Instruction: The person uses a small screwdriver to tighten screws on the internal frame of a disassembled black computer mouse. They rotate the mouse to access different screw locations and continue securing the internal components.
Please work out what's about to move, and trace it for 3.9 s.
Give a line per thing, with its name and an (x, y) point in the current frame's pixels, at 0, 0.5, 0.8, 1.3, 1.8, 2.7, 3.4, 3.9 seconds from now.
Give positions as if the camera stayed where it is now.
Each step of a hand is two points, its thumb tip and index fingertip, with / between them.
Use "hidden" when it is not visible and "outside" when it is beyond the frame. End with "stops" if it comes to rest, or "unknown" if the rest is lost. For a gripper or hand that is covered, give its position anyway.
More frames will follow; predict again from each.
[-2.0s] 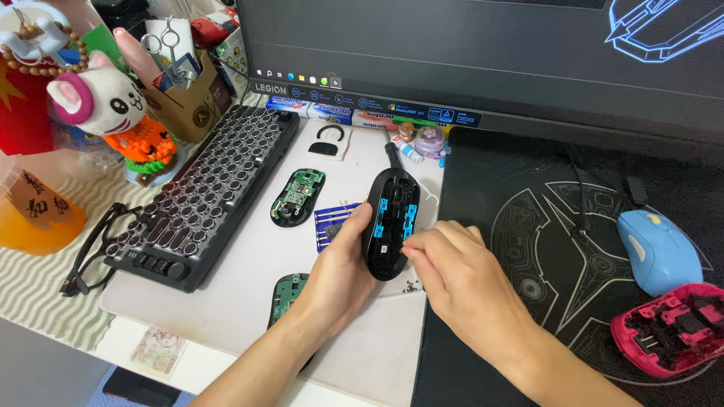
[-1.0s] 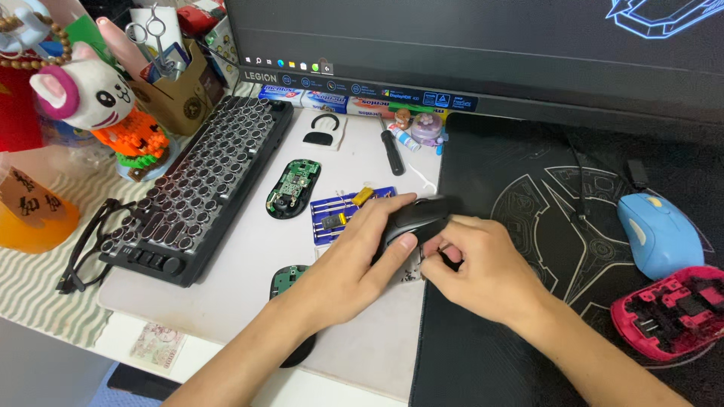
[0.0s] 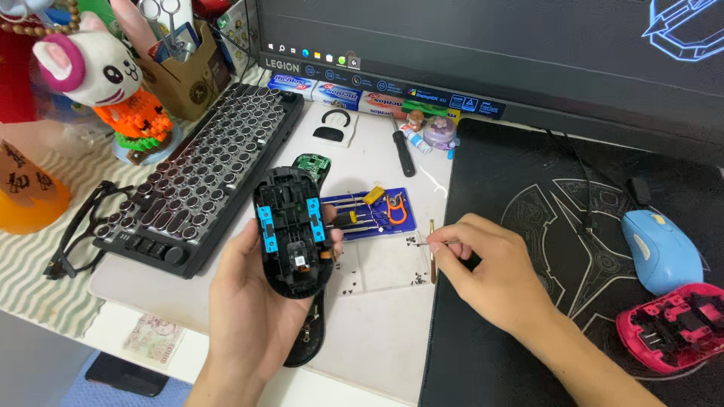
black mouse shell with blue inner parts: (292, 232) (303, 263) (286, 256) (289, 258) (293, 259) (304, 265) (358, 264) (395, 292)
small silver screwdriver: (436, 243) (430, 268) (439, 267) (432, 270) (440, 266) (444, 262) (477, 262) (418, 290)
left hand: (257, 222)/(307, 197) (269, 246)/(320, 222) (250, 241)/(300, 217) (253, 243)/(304, 217) (257, 244)/(307, 217) (269, 247)/(323, 225) (319, 247)/(386, 225) (355, 271)/(413, 246)
right hand: (440, 247)/(430, 248) (436, 274)/(428, 276) (445, 276)/(434, 276) (436, 278)/(427, 278) (449, 269)/(436, 273) (453, 266)/(441, 269) (476, 246)/(451, 266) (399, 294)/(395, 297)

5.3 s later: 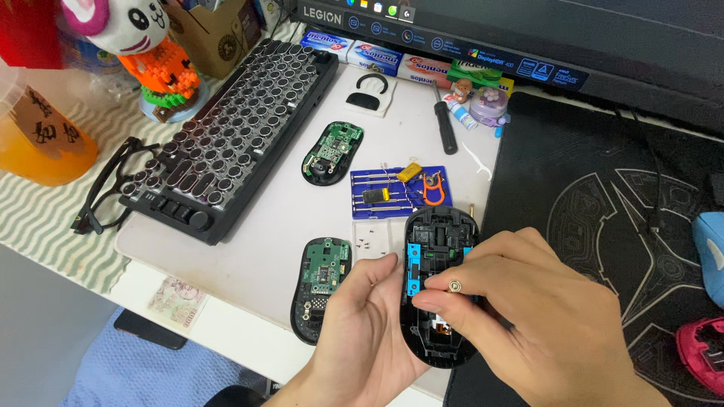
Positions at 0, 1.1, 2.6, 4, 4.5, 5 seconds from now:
black mouse shell with blue inner parts: (441, 285) (437, 285) (418, 249) (477, 164) (483, 182) (378, 243)
small silver screwdriver: (449, 287) (444, 277) (431, 280) (486, 212) (491, 219) (473, 221)
left hand: (397, 257)/(461, 238) (394, 256)/(459, 239) (402, 252)/(425, 251) (470, 180)/(452, 136) (468, 204)/(466, 140) (346, 229)/(403, 207)
right hand: (425, 297)/(438, 290) (423, 288)/(442, 287) (438, 278)/(459, 296) (477, 216)/(472, 216) (483, 226)/(477, 228) (475, 227)/(465, 230)

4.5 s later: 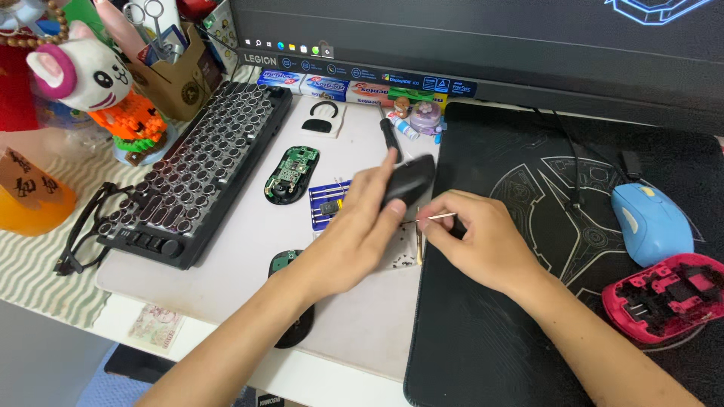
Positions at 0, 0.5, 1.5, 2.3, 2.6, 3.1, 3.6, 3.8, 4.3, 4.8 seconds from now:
black mouse shell with blue inner parts: (408, 184) (325, 247) (438, 311) (431, 323) (436, 334) (444, 335) (431, 321) (426, 308) (410, 287) (419, 298)
small silver screwdriver: (433, 217) (418, 221) (494, 235) stops
black plastic mouse button piece: hidden hidden hidden hidden hidden hidden (515, 272) (523, 200) (490, 195) (490, 195)
left hand: (396, 205)/(392, 151) (295, 238)/(345, 214) (441, 347)/(431, 248) (427, 302)/(445, 295) (440, 348)/(448, 309) (440, 337)/(447, 304) (426, 311)/(433, 290) (424, 310)/(431, 278) (410, 290)/(420, 259) (418, 299)/(425, 271)
right hand: (424, 223)/(420, 226) (419, 226)/(411, 229) (470, 352)/(463, 282) (507, 311)/(479, 312) (512, 323)/(484, 321) (531, 328)/(510, 337) (558, 289)/(546, 288) (569, 210)/(559, 224) (495, 276)/(469, 268) (505, 302)/(487, 306)

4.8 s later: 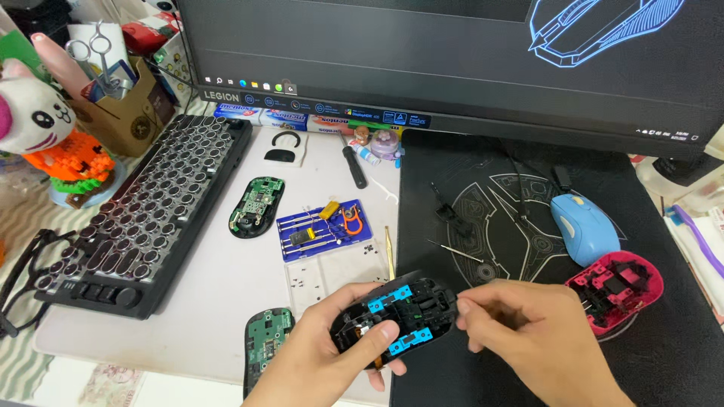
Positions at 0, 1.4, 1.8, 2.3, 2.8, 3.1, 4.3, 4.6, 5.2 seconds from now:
black mouse shell with blue inner parts: (395, 320) (392, 332) (397, 355) (400, 359) (405, 356) (418, 362) (402, 336) (412, 346) (412, 356)
left hand: (395, 322)/(398, 293) (385, 340)/(394, 296) (346, 360)/(399, 326) outside/(410, 315) (418, 392)/(414, 317) outside/(417, 321) (409, 369)/(404, 321) (415, 381)/(423, 341) (380, 315)/(404, 326)
right hand: (473, 314)/(457, 320) (475, 318)/(466, 323) (460, 355)/(444, 328) (461, 373)/(443, 338) (454, 378)/(443, 334) (426, 374)/(420, 337) (461, 351)/(456, 327) (459, 355)/(455, 326) (468, 380)/(448, 356)

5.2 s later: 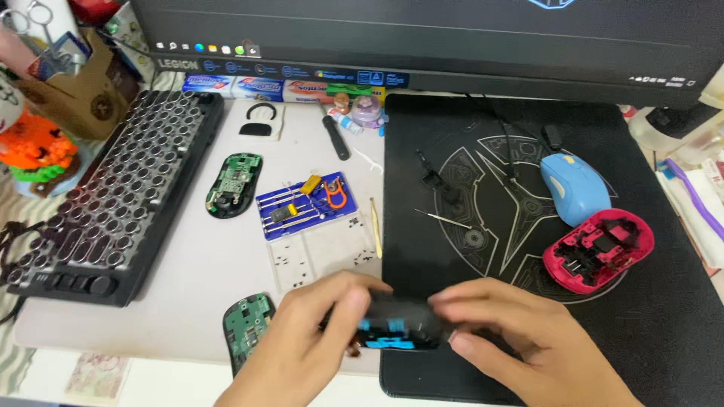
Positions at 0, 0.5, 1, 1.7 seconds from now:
black mouse shell with blue inner parts: (398, 323) (399, 330) (403, 335) (379, 311)
left hand: (362, 285)/(390, 295) (343, 264)/(394, 290) (357, 269)/(413, 313) (341, 267)/(376, 263)
right hand: (456, 343)/(435, 321) (472, 300)/(443, 300) (484, 314)/(470, 299) (467, 268)/(450, 259)

